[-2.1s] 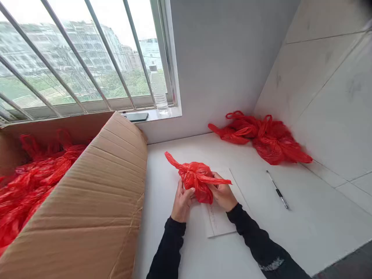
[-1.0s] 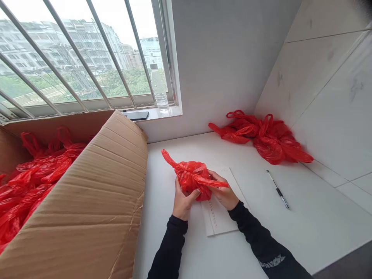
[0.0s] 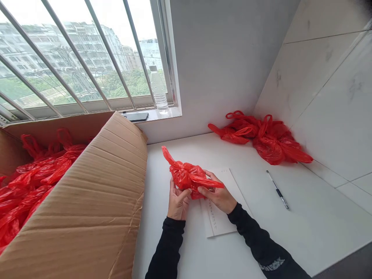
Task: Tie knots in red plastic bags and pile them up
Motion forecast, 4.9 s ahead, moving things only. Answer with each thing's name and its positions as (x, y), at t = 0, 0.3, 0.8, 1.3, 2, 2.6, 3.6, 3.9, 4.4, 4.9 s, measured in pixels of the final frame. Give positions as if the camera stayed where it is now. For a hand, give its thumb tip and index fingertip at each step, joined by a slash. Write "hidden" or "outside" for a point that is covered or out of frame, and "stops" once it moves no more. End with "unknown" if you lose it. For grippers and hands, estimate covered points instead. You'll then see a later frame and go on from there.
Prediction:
knotted red plastic bag: (189, 178) (188, 182) (199, 187) (202, 198) (201, 201) (202, 204) (201, 204) (202, 203) (201, 204) (203, 206)
left hand: (192, 188)/(177, 169) (176, 180)/(179, 172) (192, 186)/(192, 180) (194, 190)/(197, 179) (193, 185)/(193, 178) (199, 190)/(196, 179) (192, 184)/(192, 180) (199, 187)/(196, 183) (195, 186)/(196, 182) (201, 190)/(200, 186)
right hand: (201, 188)/(200, 171) (199, 192)/(197, 178) (207, 182)/(204, 174) (205, 182)/(204, 181) (204, 180)/(202, 182) (204, 181)/(203, 180) (205, 181)/(203, 183) (206, 180)/(206, 181) (204, 183)/(198, 178) (205, 184)/(204, 181)

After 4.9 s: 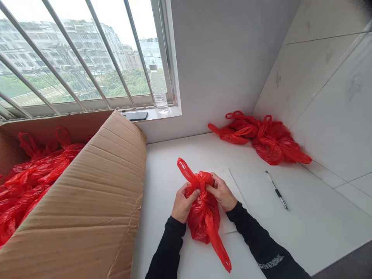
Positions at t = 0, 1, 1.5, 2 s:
knotted red plastic bag: (203, 206) (200, 201) (193, 191) (197, 188)
left hand: (200, 190)/(199, 186) (192, 184)/(196, 179) (186, 183)/(184, 176) (195, 191)/(193, 177)

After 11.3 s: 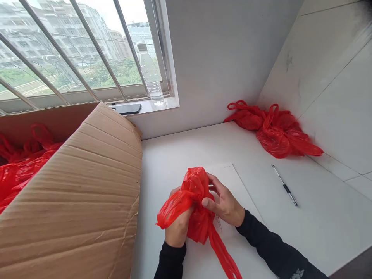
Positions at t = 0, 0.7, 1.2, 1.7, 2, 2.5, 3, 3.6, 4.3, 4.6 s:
knotted red plastic bag: (196, 204) (198, 204) (199, 202) (196, 203) (199, 198) (199, 199) (188, 192) (191, 188) (194, 189) (197, 195)
left hand: (196, 199)/(189, 190) (193, 197)/(192, 191) (192, 195)/(192, 190) (189, 194)/(188, 191) (196, 198)/(194, 191) (194, 198)/(193, 190) (185, 195)/(184, 189) (197, 200)/(190, 183) (191, 194)/(189, 184) (196, 198)/(190, 188)
right hand: (203, 200)/(199, 174) (210, 182)/(200, 182) (204, 191)/(201, 184) (201, 196)/(198, 185) (207, 186)/(202, 183) (206, 190)/(203, 180) (208, 187)/(200, 177) (209, 183)/(204, 178) (210, 181)/(205, 180) (204, 191)/(202, 188)

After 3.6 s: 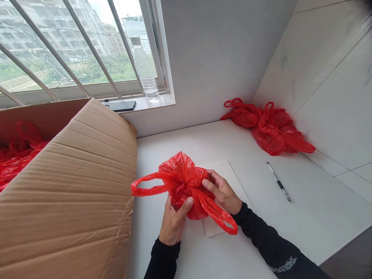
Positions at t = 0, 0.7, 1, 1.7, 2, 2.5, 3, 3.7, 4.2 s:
knotted red plastic bag: (186, 186) (190, 188) (192, 193) (196, 199) (188, 188) (189, 187) (192, 188) (191, 192) (182, 188)
left hand: (192, 198)/(185, 181) (186, 192)/(184, 182) (191, 196)/(185, 186) (190, 195)/(189, 189) (189, 197)/(180, 179) (193, 199)/(185, 182) (195, 196)/(187, 184) (190, 196)/(187, 184) (186, 194)/(181, 183)
right hand: (204, 181)/(199, 176) (205, 179)/(200, 178) (199, 189)/(197, 186) (205, 180)/(199, 172) (201, 187)/(196, 181) (200, 189)/(197, 179) (200, 188)/(198, 179) (200, 197)/(198, 187) (198, 197)/(193, 182)

